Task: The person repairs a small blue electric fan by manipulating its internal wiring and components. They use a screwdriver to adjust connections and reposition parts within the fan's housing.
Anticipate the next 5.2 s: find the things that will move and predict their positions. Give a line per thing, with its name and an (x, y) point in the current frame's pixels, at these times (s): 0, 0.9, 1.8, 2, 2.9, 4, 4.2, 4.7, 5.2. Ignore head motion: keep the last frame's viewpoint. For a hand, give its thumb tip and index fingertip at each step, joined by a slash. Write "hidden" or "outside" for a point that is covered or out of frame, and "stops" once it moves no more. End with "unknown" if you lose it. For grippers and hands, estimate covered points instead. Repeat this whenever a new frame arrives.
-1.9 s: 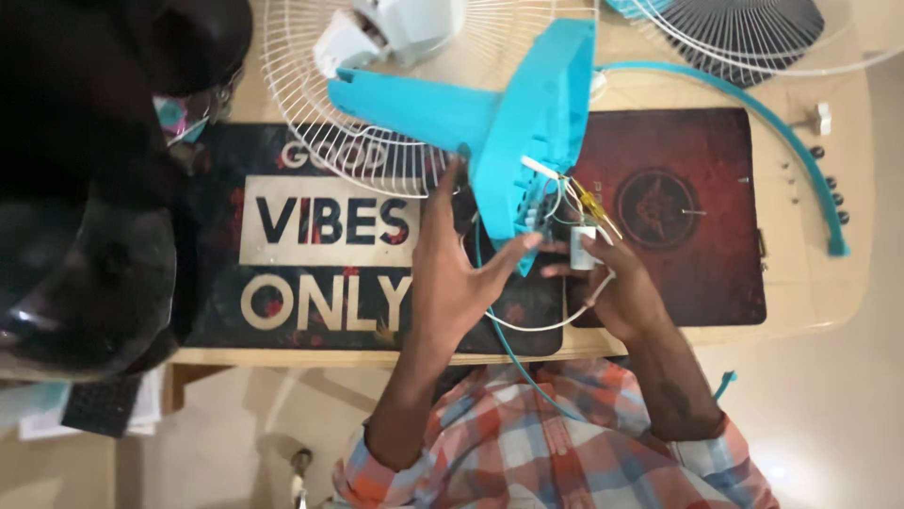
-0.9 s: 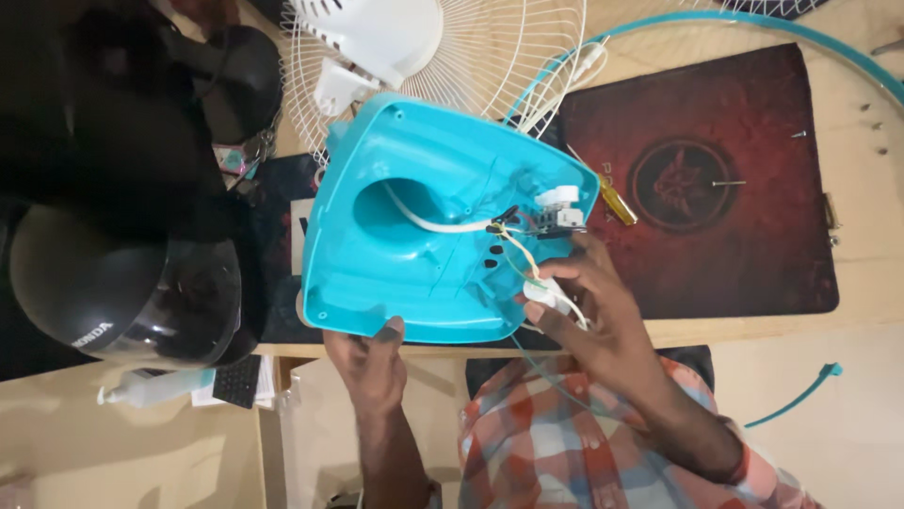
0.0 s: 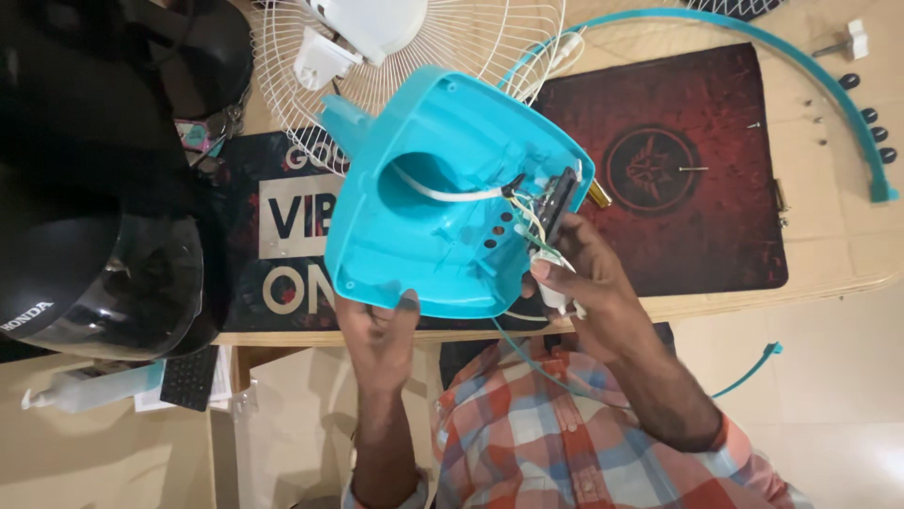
blue plastic fan base: (449, 195) (315, 276) (326, 277) (365, 221) (373, 240) (310, 197) (315, 183) (331, 195) (321, 201)
four-button switch block: (557, 202) (393, 332) (403, 340) (474, 240) (539, 223) (447, 215) (437, 221) (450, 206) (454, 213)
white cylindrical capacitor: (552, 283) (429, 377) (438, 373) (489, 293) (581, 268) (435, 254) (433, 243) (445, 238) (444, 243)
knotted white power cord: (568, 269) (472, 302) (463, 264) (481, 274) (570, 324) (503, 256) (470, 298) (528, 229) (531, 229)
left hand: (407, 299)/(384, 264) (287, 340)/(288, 303) (291, 331)/(296, 290) (350, 270)/(305, 277) (312, 258)/(281, 233) (259, 205)/(231, 187) (267, 206)/(241, 193) (285, 214)/(262, 199) (417, 255)/(407, 233)
right hand: (539, 268)/(536, 219) (412, 379)/(427, 306) (430, 382)/(420, 313) (488, 299)/(481, 226) (575, 336)/(562, 207) (529, 270)/(506, 250) (509, 308)/(488, 289) (541, 251)/(533, 221) (546, 246)/(529, 197)

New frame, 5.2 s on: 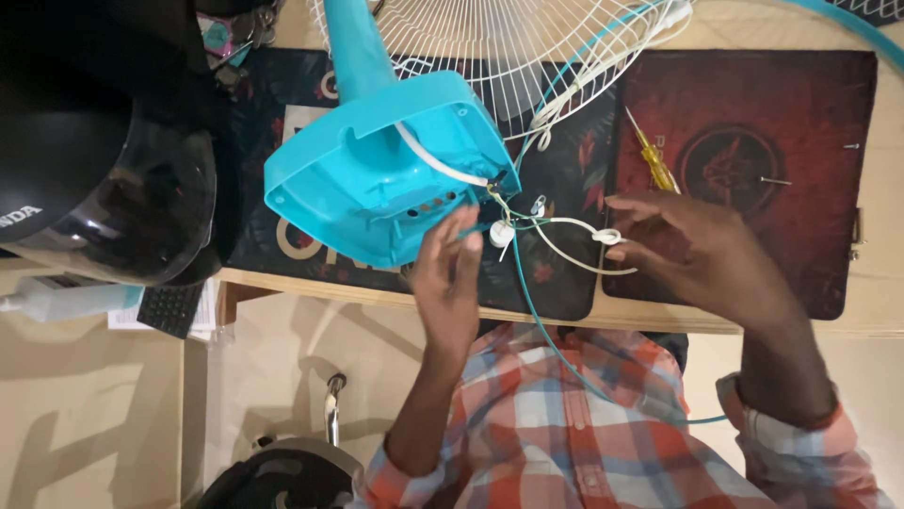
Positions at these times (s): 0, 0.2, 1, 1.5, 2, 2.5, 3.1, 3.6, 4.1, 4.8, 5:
blue plastic fan base: (388, 167) (388, 167) (388, 167) (406, 162) (404, 134) stops
four-button switch block: (520, 202) (520, 203) (476, 267) (414, 298) (445, 268) (464, 237) (305, 47) (363, 70) (391, 84) (436, 146) (443, 162)
white cylindrical capacitor: (501, 233) (503, 238) hidden hidden (463, 287) (472, 291) (422, 150) (454, 211) (500, 220) (508, 241) (507, 248)
knotted white power cord: (607, 236) (598, 245) (468, 355) (380, 360) (403, 346) (413, 329) (407, 257) (410, 282) (426, 290) (436, 291) (434, 295)
left hand: (471, 242)/(461, 215) (489, 210)/(472, 181) (414, 220)/(434, 204) (352, 226)/(387, 208) (369, 184)/(404, 161) (381, 176)/(412, 129) (360, 211)/(428, 170) (358, 202)/(407, 160) (373, 198)/(392, 169) (404, 203)/(424, 178) (402, 212)/(423, 174)
right hand: (620, 259)/(612, 200) (616, 271)/(606, 220) (608, 288)/(579, 223) (497, 153)/(487, 105) (580, 193)/(586, 141) (480, 294)/(478, 175) (449, 132)/(367, 67) (463, 197)/(407, 139) (522, 249)/(498, 186) (465, 131)/(457, 91) (477, 147)/(469, 92)

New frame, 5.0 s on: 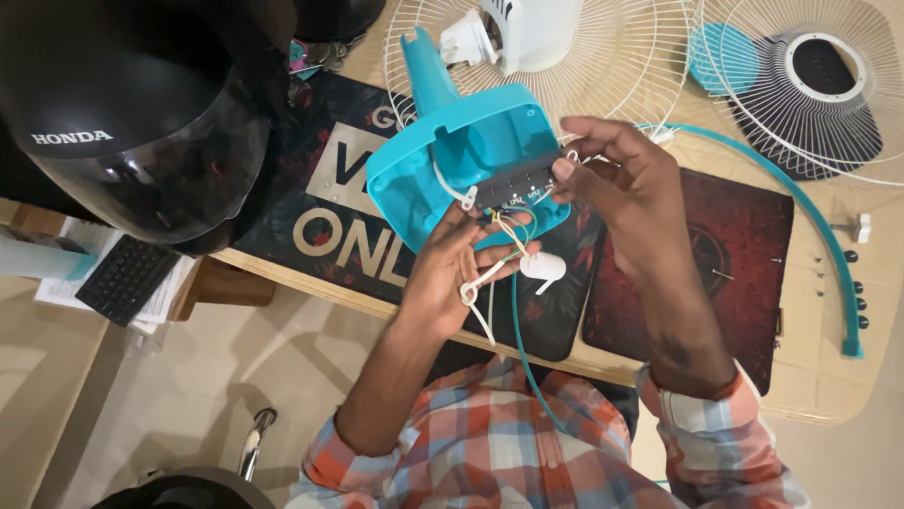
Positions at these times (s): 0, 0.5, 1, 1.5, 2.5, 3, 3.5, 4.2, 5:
four-button switch block: (516, 184) (527, 194) (527, 212) (511, 178) (563, 230) (571, 236) (552, 242) (548, 244) (543, 249)
white cylindrical capacitor: (544, 266) (545, 274) (539, 279) (520, 273) (537, 272) (548, 279) (541, 274) (535, 279) (529, 278)
knotted white power cord: (469, 293) (470, 292) (466, 289) (458, 282) (489, 302) (498, 320) (485, 322) (490, 327) (507, 316)
left hand: (471, 212)/(489, 192) (469, 218)/(490, 195) (465, 213)/(484, 194) (447, 198)/(474, 191) (489, 234)/(509, 228) (506, 241)/(522, 231) (521, 254)/(519, 230) (508, 254)/(517, 241) (539, 290)/(528, 262)
right hand: (562, 171)/(565, 135) (573, 215)/(589, 194) (575, 233)/(605, 174) (566, 209)/(609, 138) (597, 248)/(622, 209) (596, 251)/(599, 229) (574, 262)/(567, 249) (552, 274)/(553, 254) (559, 272)/(559, 262)

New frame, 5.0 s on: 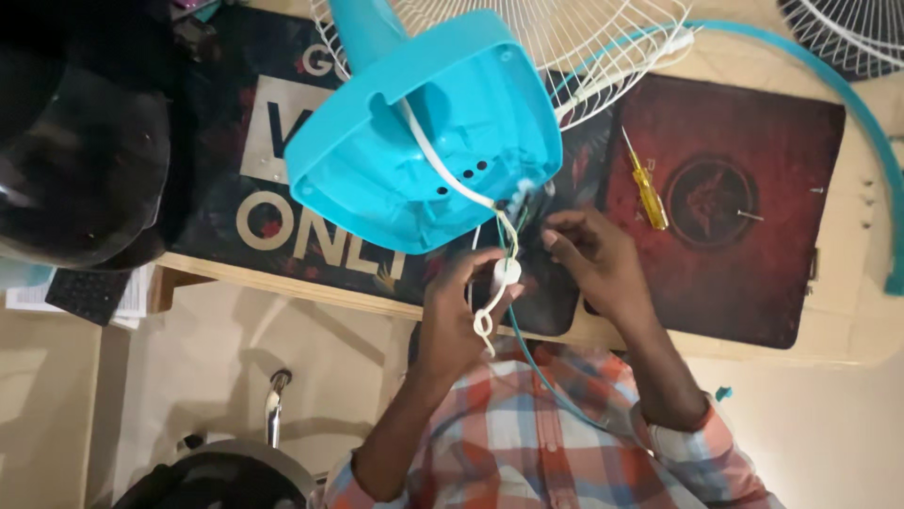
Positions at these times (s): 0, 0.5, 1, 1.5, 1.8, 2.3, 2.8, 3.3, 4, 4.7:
four-button switch block: (528, 209) (517, 211) (522, 217) (515, 220) (495, 238) (513, 264) (516, 259) (511, 246) (482, 251) (473, 245)
white cylindrical capacitor: (507, 271) (481, 278) (470, 286) (480, 274) (447, 287) (473, 319) (505, 326) (475, 320) (435, 312) (443, 309)
knotted white power cord: (483, 324) (481, 323) (458, 331) (474, 328) (468, 336) (401, 344) (408, 330) (444, 348) (423, 350) (439, 349)
left hand: (520, 285)/(504, 250) (499, 285)/(489, 246) (501, 291)/(488, 255) (514, 287)/(496, 242) (507, 282)/(485, 234) (506, 291)/(510, 262) (493, 283)/(513, 252) (516, 270)/(496, 228) (490, 289)/(464, 244) (501, 289)/(474, 261)
right hand: (550, 238)/(550, 222) (543, 221)/(552, 187) (564, 218)/(571, 202) (562, 212)/(568, 190) (556, 221)/(556, 194) (618, 223)/(608, 203) (615, 235)/(602, 215) (548, 231)/(552, 202) (554, 223)/(548, 210) (545, 227)/(538, 200)

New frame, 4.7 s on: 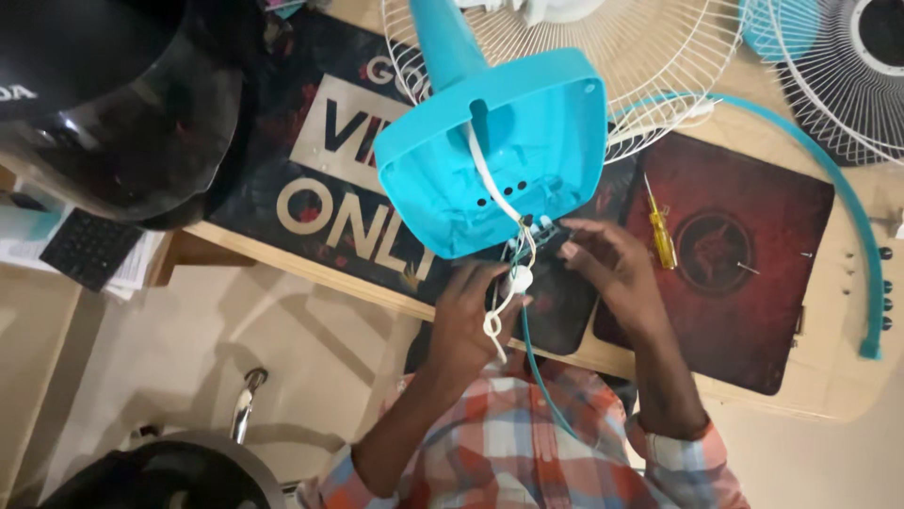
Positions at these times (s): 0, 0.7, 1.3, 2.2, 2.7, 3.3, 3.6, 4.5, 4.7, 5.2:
white cylindrical capacitor: (518, 280) (503, 282) (537, 268) (558, 272) (566, 264) (562, 274) stops
knotted white power cord: (492, 324) (501, 323) (531, 308) (543, 309) (551, 321) (561, 324) stops
left hand: (525, 299)/(508, 267) (517, 293)/(506, 262) (544, 311)/(536, 246) (552, 303)/(552, 251) (546, 310)/(554, 265) (510, 289)/(515, 274) (466, 276)/(450, 261) (477, 281)/(476, 266) (488, 283)/(487, 265) (510, 296)/(505, 276)
right hand: (569, 254)/(566, 230) (570, 240)/(569, 221) (593, 260)/(597, 236) (730, 215)/(726, 201) (576, 275)/(581, 240) (588, 283)/(597, 242) (569, 285)/(575, 248) (594, 272)/(594, 241) (590, 262)/(591, 234) (588, 256)/(591, 224)

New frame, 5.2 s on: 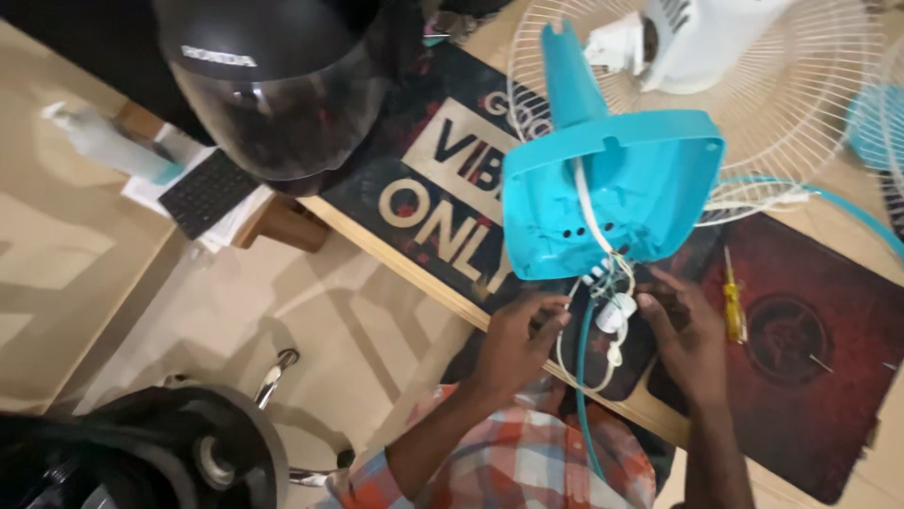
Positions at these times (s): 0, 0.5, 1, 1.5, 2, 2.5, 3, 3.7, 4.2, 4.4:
blue plastic fan base: (610, 191) (610, 191) (610, 191) (610, 191) (610, 191) (618, 172) (618, 176) stops
four-button switch block: (609, 276) (609, 276) (611, 274) (618, 268) (606, 257) (598, 249) (603, 232) (604, 233) (609, 230) (611, 230)
white cylindrical capacitor: (616, 312) (616, 312) (616, 312) (621, 306) (620, 288) (612, 286) (599, 272) stops
knotted white power cord: (614, 355) (614, 355) (614, 355) (603, 368) (603, 355) (592, 350) (585, 332) (595, 339) (608, 338) (608, 338)
left hand: (565, 319)/(564, 299) (572, 313)/(573, 296) (589, 317)/(585, 293) (591, 295)/(586, 278) (572, 288)/(572, 270) (550, 253)/(507, 209) (575, 254)/(532, 205) (580, 255)/(529, 207) stops
right hand: (645, 302)/(654, 274) (653, 299)/(665, 267) (638, 287)/(650, 253) (639, 291)/(645, 272) (623, 277)/(630, 262) (624, 265)/(630, 253) (628, 251)/(651, 242) (618, 253)/(652, 237) (648, 251)/(691, 251) (638, 249)/(722, 218)

